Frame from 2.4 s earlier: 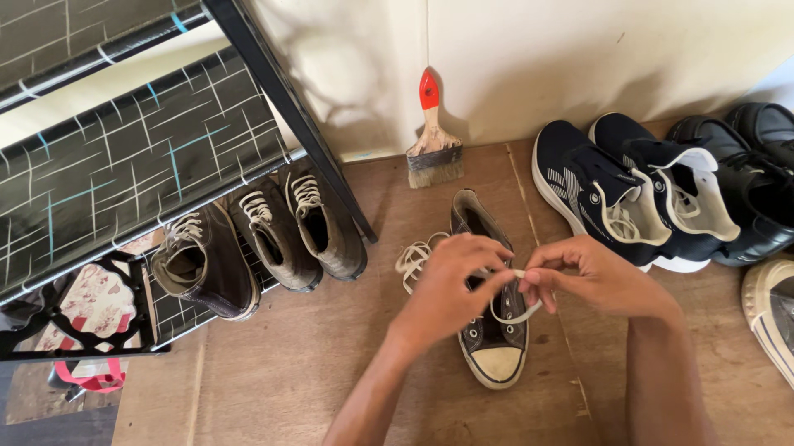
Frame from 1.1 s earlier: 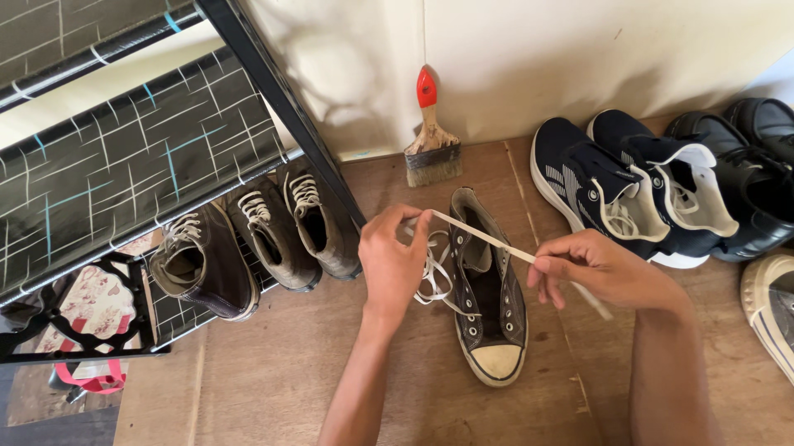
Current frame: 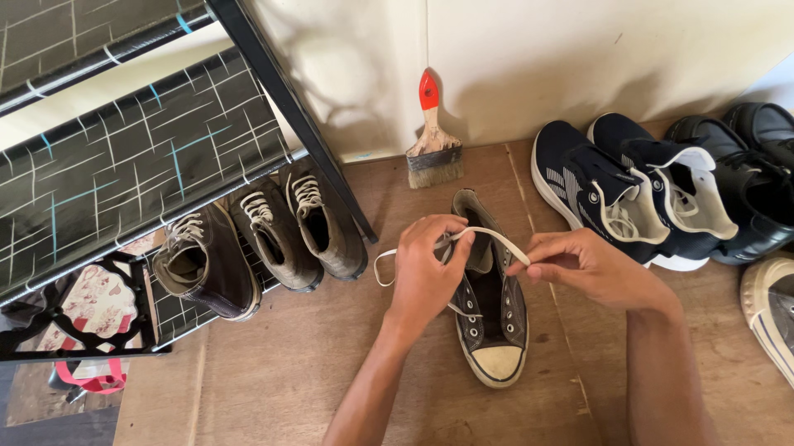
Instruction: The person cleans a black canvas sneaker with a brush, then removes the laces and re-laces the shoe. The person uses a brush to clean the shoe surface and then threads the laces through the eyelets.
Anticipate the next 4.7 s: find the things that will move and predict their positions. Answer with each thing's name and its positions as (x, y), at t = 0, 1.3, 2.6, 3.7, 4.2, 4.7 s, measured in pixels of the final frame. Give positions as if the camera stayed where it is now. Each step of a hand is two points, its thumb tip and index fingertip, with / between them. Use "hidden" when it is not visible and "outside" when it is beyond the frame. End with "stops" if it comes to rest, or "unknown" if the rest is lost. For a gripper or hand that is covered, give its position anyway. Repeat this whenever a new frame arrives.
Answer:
white shoelace: (462, 238) (447, 270) (430, 248) (430, 267) stops
left hand: (470, 234)/(462, 233) (455, 221)/(454, 246) (492, 273)/(483, 254) (503, 323)/(502, 322) stops
right hand: (529, 276)/(510, 273) (512, 285)/(501, 262) (527, 295)/(526, 286) (516, 333)/(523, 329) (517, 329)/(519, 326) (509, 342)/(524, 326)

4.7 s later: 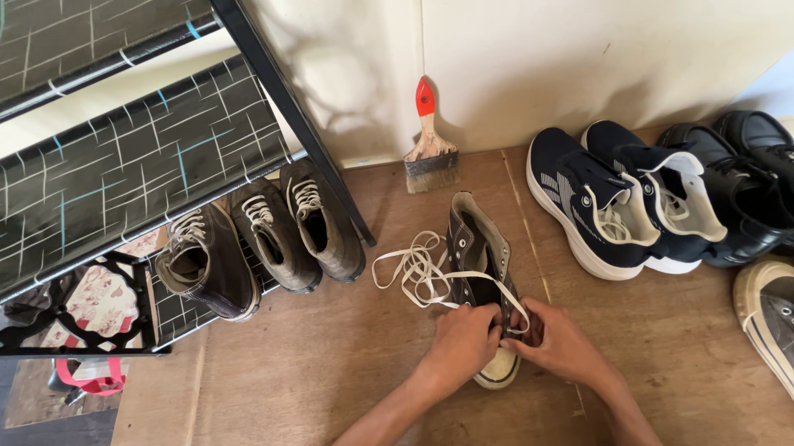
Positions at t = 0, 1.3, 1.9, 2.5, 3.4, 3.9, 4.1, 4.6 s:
left hand: (498, 329)/(495, 323) (506, 370)/(499, 360) (465, 319)/(461, 301) (472, 306)/(469, 298) (445, 335)/(447, 327) (451, 328)/(448, 324) (448, 323)/(445, 318) (449, 348)/(446, 342)
right hand: (504, 344)/(519, 329) (512, 321)/(521, 307) (500, 321)/(502, 288) (520, 296)/(520, 294) (524, 294)/(521, 290) (514, 342)/(507, 337) (512, 340)/(502, 341) (505, 332)/(504, 330)

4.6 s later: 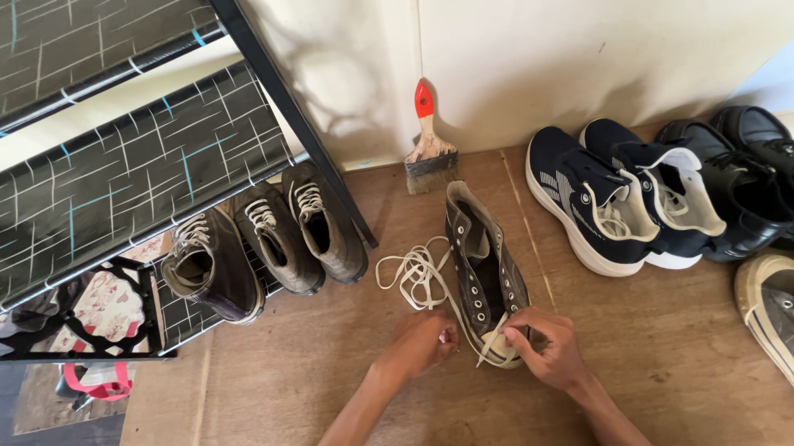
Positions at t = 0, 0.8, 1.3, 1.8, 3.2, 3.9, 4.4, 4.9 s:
left hand: (453, 349)/(450, 343) (460, 290)/(454, 283) (462, 286)/(457, 279) (447, 285)/(445, 285) (470, 296)/(462, 285) (470, 324)/(465, 319) (471, 325)/(467, 320) (473, 315)/(466, 310)
right hand: (508, 331)/(507, 329) (460, 281)/(459, 274) (470, 276)/(469, 278) (499, 255)/(498, 257) (477, 287)/(477, 289) (494, 308)/(485, 301) stops

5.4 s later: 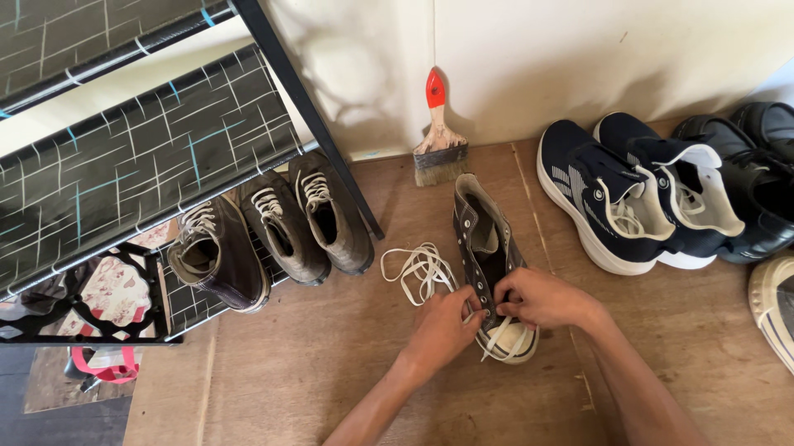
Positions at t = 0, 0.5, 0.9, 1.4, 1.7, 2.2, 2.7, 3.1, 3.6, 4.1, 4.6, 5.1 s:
white shoelace: (427, 270) (427, 270) (426, 269) (429, 269) (431, 270) (424, 269) (464, 287) (464, 285) (468, 287) (470, 284) (422, 265) (422, 267)
left hand: (484, 314)/(475, 309) (485, 316)/(477, 312) (495, 313)/(492, 289) (497, 312)/(492, 291) (499, 308)/(496, 283) (485, 269)/(485, 263) (454, 253)/(456, 253) (457, 255)/(459, 255) (463, 257)/(464, 257) (462, 258)/(465, 257) (487, 267)/(486, 257) (494, 270)/(492, 268)
right hand: (500, 310)/(502, 314) (507, 301)/(504, 301) (517, 288)/(511, 285) (531, 243)/(527, 245) (524, 242)/(521, 243) (504, 270)/(501, 264) (513, 327)/(509, 314) (511, 336)/(509, 318) (516, 317)/(519, 311) (496, 293)/(501, 289) (498, 263)/(492, 258) (497, 262)/(491, 257)

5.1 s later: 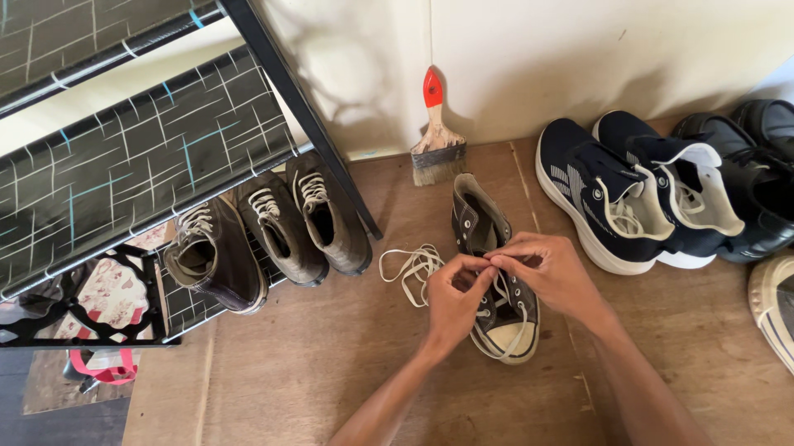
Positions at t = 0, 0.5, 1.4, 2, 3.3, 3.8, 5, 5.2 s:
right hand: (496, 261)/(490, 256) (495, 261)/(489, 255) (492, 269)/(491, 264) (491, 272)/(487, 264) (492, 271)/(490, 264) (490, 282)/(488, 274) (494, 281)/(495, 286) (492, 280)/(496, 288)

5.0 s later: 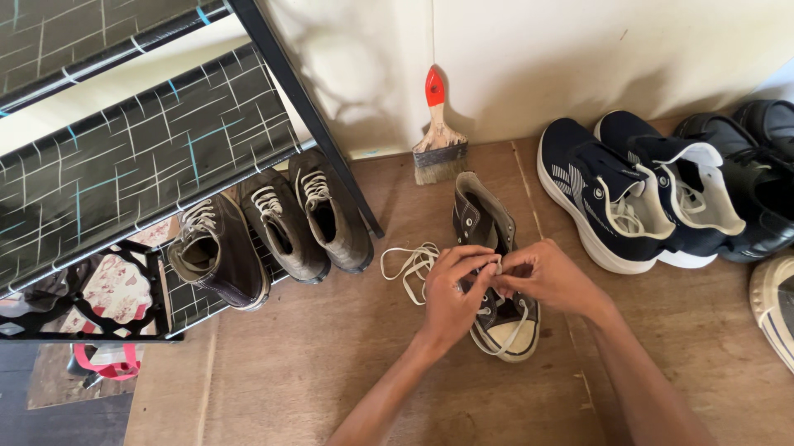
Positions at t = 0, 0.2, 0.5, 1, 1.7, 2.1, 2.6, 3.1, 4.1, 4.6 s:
right hand: (494, 279)/(495, 285) (492, 279)/(496, 287) (491, 283)/(491, 277) (497, 274)/(491, 276) (495, 274)/(491, 273) (493, 277)/(489, 277) (493, 275)/(488, 276) (492, 276)/(488, 279) (495, 274)/(487, 271) (497, 271)/(488, 269)

